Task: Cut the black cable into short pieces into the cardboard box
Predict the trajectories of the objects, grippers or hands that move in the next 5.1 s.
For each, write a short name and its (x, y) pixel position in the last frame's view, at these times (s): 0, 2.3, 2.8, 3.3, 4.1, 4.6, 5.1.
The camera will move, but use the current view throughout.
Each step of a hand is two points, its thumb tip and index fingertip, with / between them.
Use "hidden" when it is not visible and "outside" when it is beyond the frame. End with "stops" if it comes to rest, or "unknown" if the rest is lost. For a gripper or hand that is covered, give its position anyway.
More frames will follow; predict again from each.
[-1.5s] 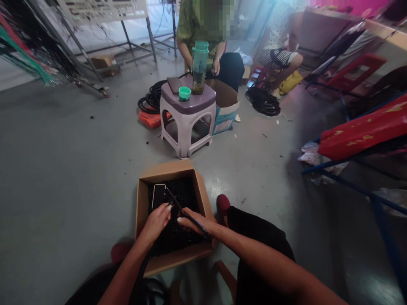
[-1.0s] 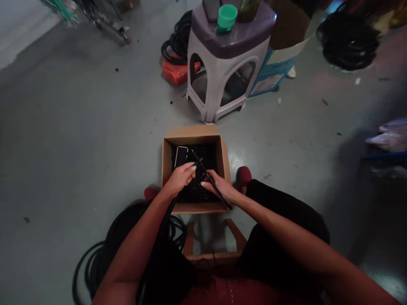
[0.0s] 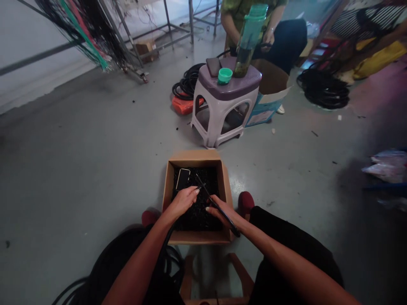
black-handled scissors: (212, 200) hidden hidden (202, 195) (212, 195) (213, 200) (212, 202)
long black cable: (184, 203) (199, 210) (190, 212) (180, 214) (186, 206) stops

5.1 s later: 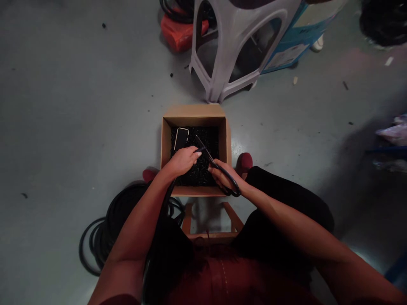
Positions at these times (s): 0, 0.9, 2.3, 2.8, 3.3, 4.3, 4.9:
long black cable: (184, 167) (181, 163) (180, 165) (180, 165) (180, 165) (182, 169) (181, 175)
left hand: (199, 153)/(197, 161) (194, 145)/(196, 141) unknown

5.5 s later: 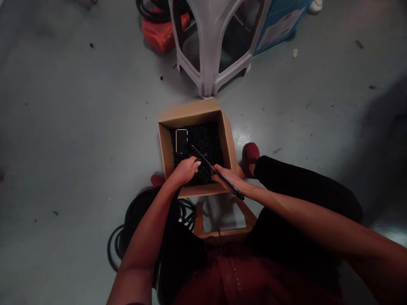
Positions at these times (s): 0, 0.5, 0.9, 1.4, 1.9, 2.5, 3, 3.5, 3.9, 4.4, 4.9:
black-handled scissors: (213, 169) (216, 161) (219, 152) (228, 143) (228, 141) (212, 158) (212, 158) (213, 159) stops
long black cable: (184, 177) (186, 175) (193, 183) (199, 182) (191, 171) (177, 164) (180, 166) (181, 168) stops
left hand: (199, 162)/(197, 169) (202, 161)/(199, 168) (214, 169)/(212, 173) (215, 168)/(214, 169) (206, 155)/(209, 159) (192, 143)/(196, 147) (196, 148)/(200, 155) (197, 151)/(201, 158) (197, 151)/(202, 157) (196, 152)/(201, 158) (196, 153)/(199, 161)
right hand: (215, 177)/(216, 176) (212, 169)/(214, 169) (210, 162)/(214, 158) (218, 151)/(221, 146) (218, 147)/(221, 144) (206, 169)/(208, 164) (206, 170)/(208, 165) (208, 168)/(210, 165) (213, 168)/(213, 166) (215, 169)/(214, 167) (215, 169)/(215, 168)

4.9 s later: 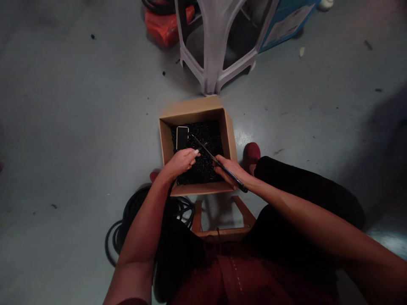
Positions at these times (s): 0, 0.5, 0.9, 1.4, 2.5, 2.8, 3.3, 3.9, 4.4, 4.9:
black-handled scissors: (215, 159) (216, 162) (219, 154) (226, 146) (216, 152) stops
long black cable: (182, 167) (182, 168) (180, 164) (195, 175) (175, 158) (177, 159) (178, 161) (178, 162) (181, 164) (180, 165)
left hand: (197, 151)/(200, 159) (198, 152)/(198, 160) (193, 152)/(195, 151) (212, 164)/(216, 165) (189, 140)/(195, 143) (192, 142)/(198, 144) (195, 144)/(200, 146) (195, 145)/(200, 148) (200, 149)/(202, 155) (197, 149)/(200, 156)
right hand: (216, 168)/(215, 167) (216, 170)/(216, 169) (215, 162)/(215, 160) (214, 152)/(218, 149) (209, 163)/(211, 159) (208, 166)/(209, 161) (207, 166)/(207, 161) (209, 164)/(208, 161) (209, 165)/(210, 158) (215, 166)/(215, 163)

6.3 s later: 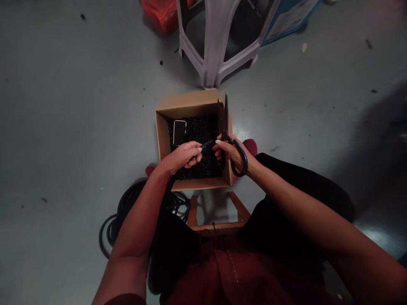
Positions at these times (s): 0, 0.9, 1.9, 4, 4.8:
black-handled scissors: (226, 136) (229, 136) (214, 150) (215, 152) (227, 139)
long black cable: (187, 159) (179, 154) (176, 155) (176, 157) (191, 166)
left hand: (202, 151)/(204, 152) (194, 138)/(199, 137) (192, 137)/(199, 136) (194, 143)/(194, 149) (208, 157)/(213, 151)
right hand: (215, 142)/(218, 140) (218, 141)/(222, 138) (207, 159)/(206, 156) (209, 159)/(214, 162) (214, 146)/(220, 142)

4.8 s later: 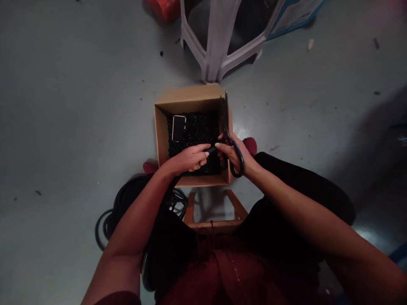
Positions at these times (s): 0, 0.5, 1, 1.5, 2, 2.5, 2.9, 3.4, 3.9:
black-handled scissors: (228, 136) (237, 129) (234, 129) (214, 147) stops
long black cable: (190, 164) (192, 167) (187, 158) (172, 148) (174, 149) stops
left hand: (208, 154)/(213, 148) (211, 155)/(214, 156) (205, 143)/(208, 147) (189, 129)/(196, 134) (193, 133)/(198, 137) (193, 136)/(195, 143) stops
right hand: (214, 143)/(220, 139) (222, 137)/(229, 130) (221, 135)/(226, 131) (205, 157)/(207, 152) (206, 158)/(207, 154) (208, 158)/(206, 153) (206, 157)/(209, 150) (213, 157)/(213, 153) (214, 157)/(214, 154)

